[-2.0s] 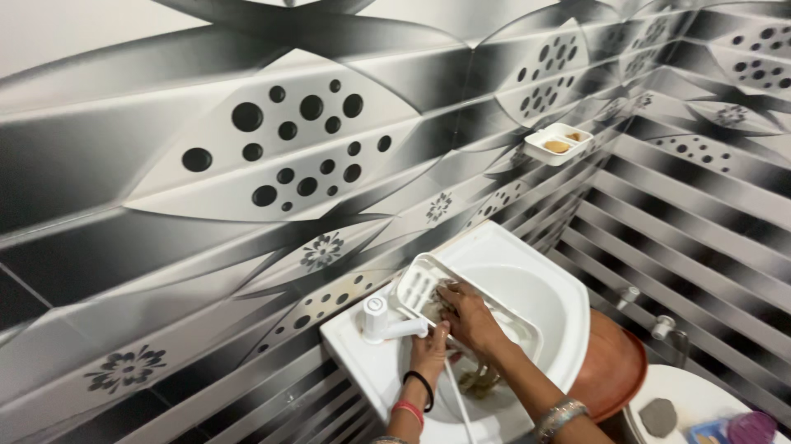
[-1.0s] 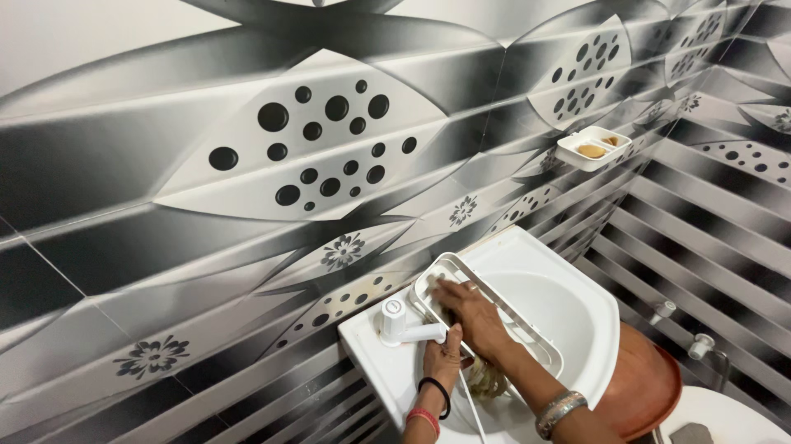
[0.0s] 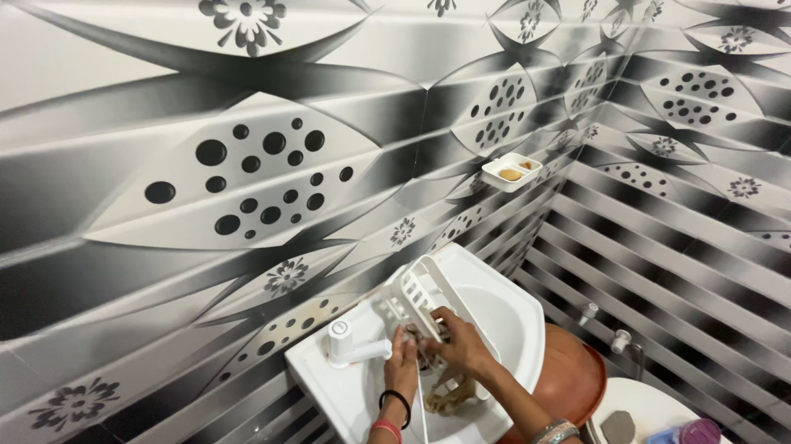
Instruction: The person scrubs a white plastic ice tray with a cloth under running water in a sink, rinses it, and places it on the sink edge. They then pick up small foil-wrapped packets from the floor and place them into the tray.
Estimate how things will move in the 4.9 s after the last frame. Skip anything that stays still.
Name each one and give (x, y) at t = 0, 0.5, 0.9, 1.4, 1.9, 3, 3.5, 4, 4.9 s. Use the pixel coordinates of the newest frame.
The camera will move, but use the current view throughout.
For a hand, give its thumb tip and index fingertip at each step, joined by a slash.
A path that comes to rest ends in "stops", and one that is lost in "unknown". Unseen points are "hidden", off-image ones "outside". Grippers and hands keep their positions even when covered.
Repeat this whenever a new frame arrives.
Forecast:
white slotted plastic basket tray: (435, 314) (457, 302) (451, 316) (458, 339) (451, 330) (453, 326) (459, 331) stops
olive-brown cloth: (450, 390) (436, 382) (445, 389) (459, 394) (435, 340) (430, 342) (428, 346) (442, 346) (437, 352)
thin white plastic rail with end brackets: (423, 413) (414, 421) (407, 426) (412, 428) (411, 432) (407, 439) outside (417, 441) outside
left hand: (414, 341)/(403, 327) (399, 349)/(403, 342) (384, 331)/(396, 333) (389, 343)/(401, 347) (389, 334)/(397, 350) (398, 341)/(398, 347) (397, 343)/(400, 349) (398, 345)/(402, 347) (400, 347)/(400, 358)
right hand: (425, 345)/(430, 323) (492, 292)/(470, 289) (489, 319)/(463, 325) (501, 338)/(514, 342) (401, 362)/(397, 343) (411, 364)/(404, 355) (415, 350)/(416, 338) (412, 369)/(406, 356) (413, 369)/(408, 361)

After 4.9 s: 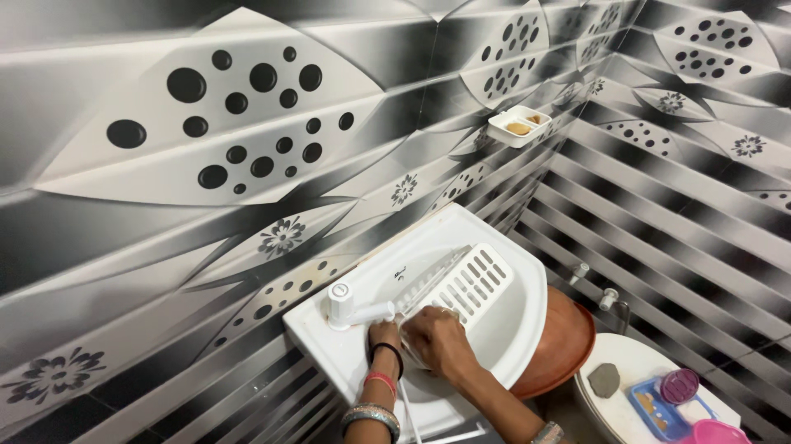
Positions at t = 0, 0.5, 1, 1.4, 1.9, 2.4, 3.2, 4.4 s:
olive-brown cloth: (439, 318) (445, 315) (439, 318) (440, 335) (456, 352) (447, 346) (426, 316) (448, 341)
left hand: (395, 312)/(395, 322) (396, 315)/(398, 321) (393, 313)/(396, 319) (389, 313)/(393, 320) (391, 307)/(389, 315) (434, 362)/(405, 295) (425, 330)/(391, 277) (425, 347)/(394, 289)
right hand: (414, 336)/(408, 328) (417, 315)/(411, 308) (426, 327)/(419, 320) (424, 351)/(422, 341) (449, 322)/(454, 319) (444, 297)/(447, 290) (420, 305)/(406, 287) (458, 298)/(443, 288)

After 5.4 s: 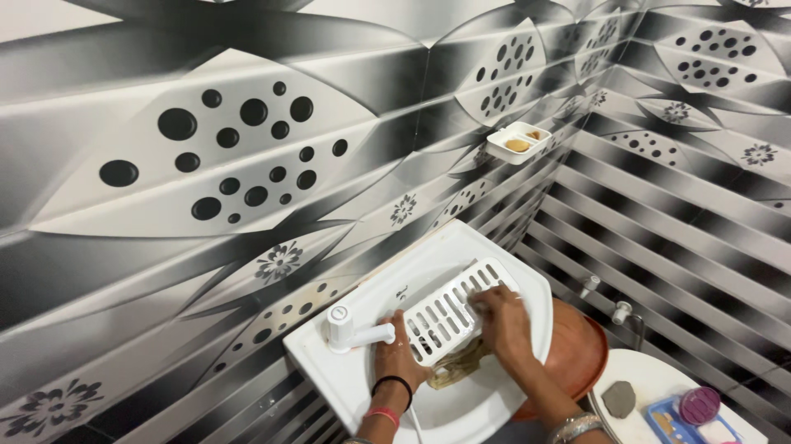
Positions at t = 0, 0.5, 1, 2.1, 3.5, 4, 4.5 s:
white slotted plastic basket tray: (455, 313) (456, 312) (455, 309) (452, 307) (447, 325) (441, 336) (452, 336)
olive-brown cloth: (460, 361) (461, 361) (462, 356) (469, 347) (468, 375) stops
left hand: (431, 373)/(398, 311) (434, 371)/(399, 310) (432, 371)/(398, 308) (429, 367)/(397, 308) (418, 391)/(381, 340) (419, 384)/(380, 344) (402, 385)/(394, 376)
right hand: (478, 302)/(469, 298) (490, 302)/(474, 286) (483, 291)/(471, 274) (496, 291)/(481, 271) (399, 346)/(390, 341) (416, 352)/(411, 337) (437, 348)/(423, 333)

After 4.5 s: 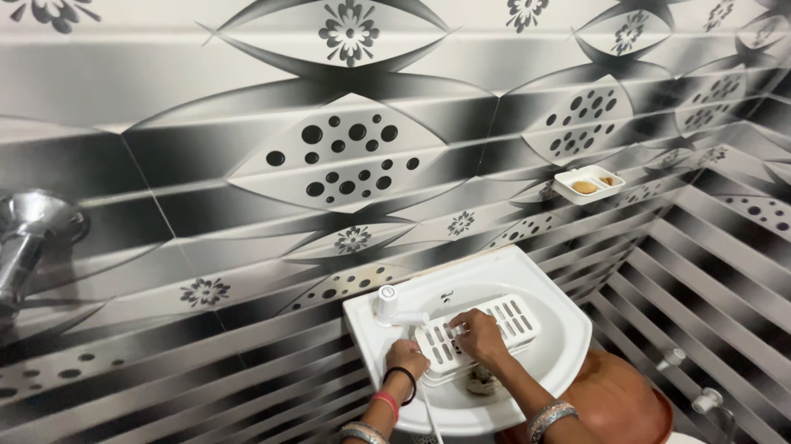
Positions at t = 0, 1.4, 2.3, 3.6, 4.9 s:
white slotted plastic basket tray: (477, 335) (479, 334) (497, 314) (542, 288) (485, 342)
thin white plastic rail with end brackets: (430, 413) (469, 415) (452, 385) (466, 332) (505, 379)
left hand: (426, 363)/(422, 355) (449, 388)/(424, 357) (460, 356)/(454, 361) (520, 337)/(517, 336) (416, 362)/(406, 350)
right hand: (460, 339)/(452, 324) (457, 345)/(472, 351) (489, 308)/(493, 309) (565, 307)/(559, 286) (466, 375)/(458, 370)

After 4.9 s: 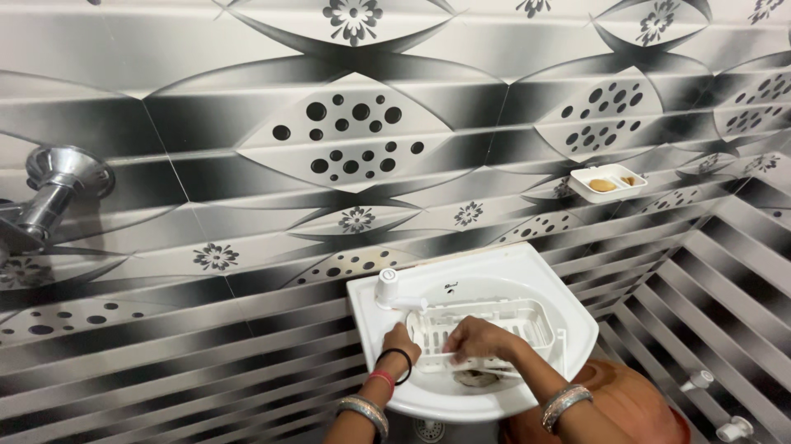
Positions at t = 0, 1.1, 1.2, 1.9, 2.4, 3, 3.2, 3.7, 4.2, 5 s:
white slotted plastic basket tray: (480, 333) (481, 324) (482, 324) (487, 333) (489, 294) (465, 291) (453, 294) (468, 282) (495, 255) (524, 246)
left hand: (411, 345)/(403, 334) (413, 330)/(412, 308) (411, 332)/(412, 308) (415, 319)/(417, 318) (403, 288)/(379, 277) (401, 286)/(385, 272) (401, 283)/(388, 270) (388, 287)/(393, 277) (417, 314)/(411, 259) (446, 271)/(464, 231)
right hand: (456, 362)/(449, 356) (425, 342)/(424, 330) (445, 355)/(438, 341) (456, 332)/(445, 322) (509, 277)/(501, 272) (462, 264)/(477, 254) (455, 268)/(469, 261) (481, 249)/(497, 242) (546, 232)/(551, 225) (561, 257)/(558, 256)

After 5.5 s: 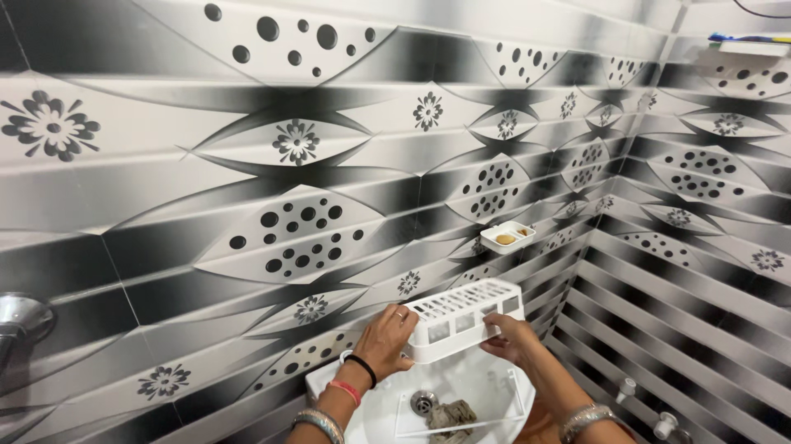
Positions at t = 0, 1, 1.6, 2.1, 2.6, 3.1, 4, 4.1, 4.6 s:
white slotted plastic basket tray: (462, 318) (437, 320) (428, 336) (436, 299) (435, 279) (432, 283) (429, 275) (428, 275) (422, 277)
thin white plastic rail with end brackets: (460, 427) (460, 427) (451, 432) (468, 396) (510, 337) (530, 326) (515, 329) (521, 329) (540, 351)
left hand: (409, 362)/(412, 321) (423, 334)/(399, 299) (388, 315)/(361, 312) (365, 296)/(373, 307) (371, 305)/(394, 312) (373, 304)/(394, 313) (367, 301)/(393, 307) (367, 301)/(393, 307) (361, 301)/(383, 308)
right hand: (486, 317)/(489, 323) (459, 353)/(469, 292) (503, 400)/(513, 388) (496, 329)/(491, 325) (549, 260)/(539, 254) (548, 240)/(534, 236) (539, 243)/(524, 215) (531, 243)/(523, 212) (510, 247)/(515, 212)

